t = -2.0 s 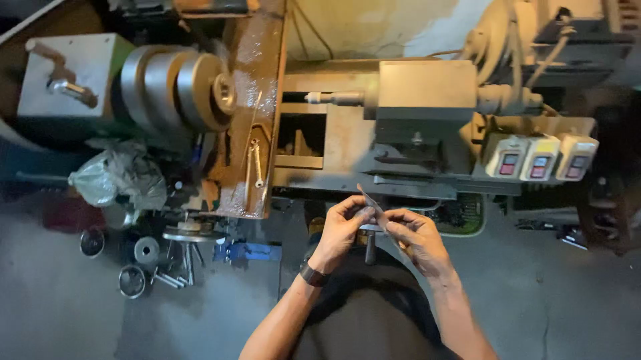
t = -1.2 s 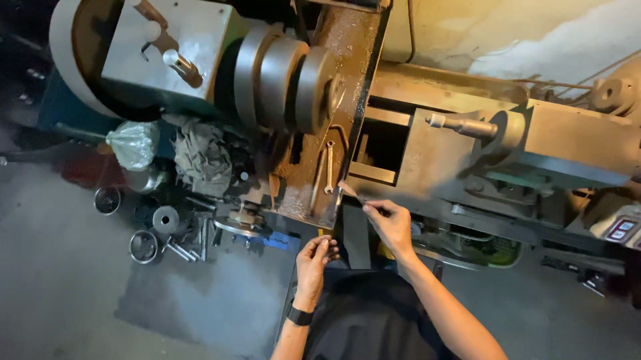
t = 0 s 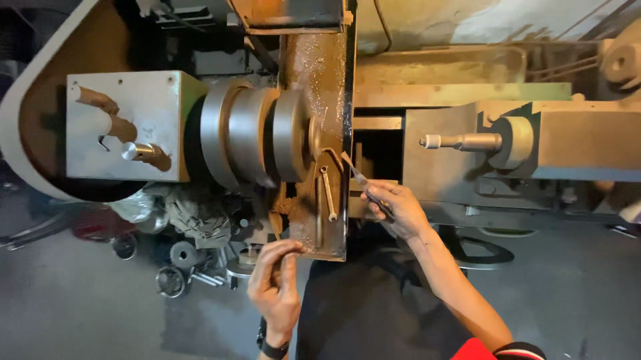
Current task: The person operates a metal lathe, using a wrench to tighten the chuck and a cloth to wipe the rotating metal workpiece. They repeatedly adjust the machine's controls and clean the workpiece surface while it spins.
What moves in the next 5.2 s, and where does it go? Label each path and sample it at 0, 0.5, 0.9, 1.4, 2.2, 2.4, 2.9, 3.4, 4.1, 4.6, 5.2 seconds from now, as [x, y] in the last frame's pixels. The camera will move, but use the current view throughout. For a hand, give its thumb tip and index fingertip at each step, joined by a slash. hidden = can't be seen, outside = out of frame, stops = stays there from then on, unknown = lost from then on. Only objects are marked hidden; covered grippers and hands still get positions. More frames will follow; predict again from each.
thin flat abrasive stick: [360, 177] [355, 153] [347, 153] [333, 150] [339, 152] stops
left hand: [292, 253]/[294, 246] [190, 185]/[176, 177] [173, 168]/[139, 160] [182, 149]/[131, 133] [188, 143]/[146, 122] [186, 137]/[146, 121] [188, 137]/[149, 123] [191, 136]/[151, 123] [188, 135]/[147, 124] [191, 133]/[150, 121] [193, 136]/[152, 125]
right hand: [373, 188]/[364, 184] [372, 164]/[360, 161] [364, 161]/[355, 155] [341, 166]/[338, 153] [347, 166]/[323, 148] [347, 161]/[327, 144] stops

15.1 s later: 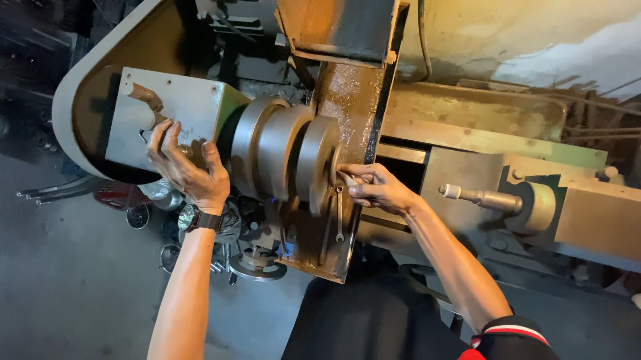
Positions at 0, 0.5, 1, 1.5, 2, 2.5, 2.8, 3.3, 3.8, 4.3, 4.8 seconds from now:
thin flat abrasive stick: [346, 178] [347, 178] [347, 178] [346, 176] [351, 185] [382, 195] [377, 192] [368, 181] [362, 179] [352, 176] [355, 178]
right hand: [351, 192]/[335, 167] [351, 191]/[335, 167] [351, 193]/[335, 167] [351, 191]/[335, 165] [351, 205]/[342, 175] [402, 206]/[378, 192] [401, 207]/[374, 196] [388, 198]/[375, 190] [370, 188]/[364, 178] [354, 190]/[353, 178] [357, 189]/[338, 175]

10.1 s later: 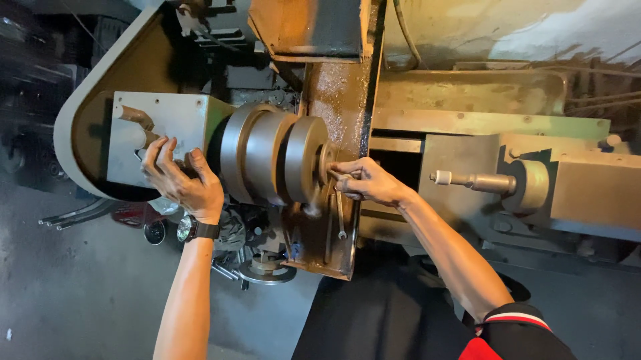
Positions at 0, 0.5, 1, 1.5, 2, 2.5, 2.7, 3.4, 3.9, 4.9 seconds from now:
thin flat abrasive stick: [338, 175] [338, 177] [336, 175] [336, 175] [351, 180] [536, 246] [621, 269] hidden hidden hidden
dirty grey cloth rag: [230, 232] [230, 232] [230, 232] [230, 232] [230, 232] [230, 232] [230, 232] [230, 232] [230, 232] [91, 317]
left hand: [196, 149]/[176, 142] [196, 146]/[175, 140] [195, 146]/[176, 140] [193, 144]/[175, 139] [189, 165]/[165, 154] [413, 299]/[422, 267] [417, 299]/[430, 269] [397, 279]/[403, 252] [372, 287]/[368, 264] outside
right hand: [337, 185]/[323, 169] [339, 186]/[324, 169] [335, 185]/[319, 172] [337, 187]/[322, 168] [365, 207]/[357, 182] [550, 277]/[551, 272] [626, 293]/[634, 294] [580, 245]/[592, 246] [412, 283]/[410, 277] [311, 287]/[307, 279]

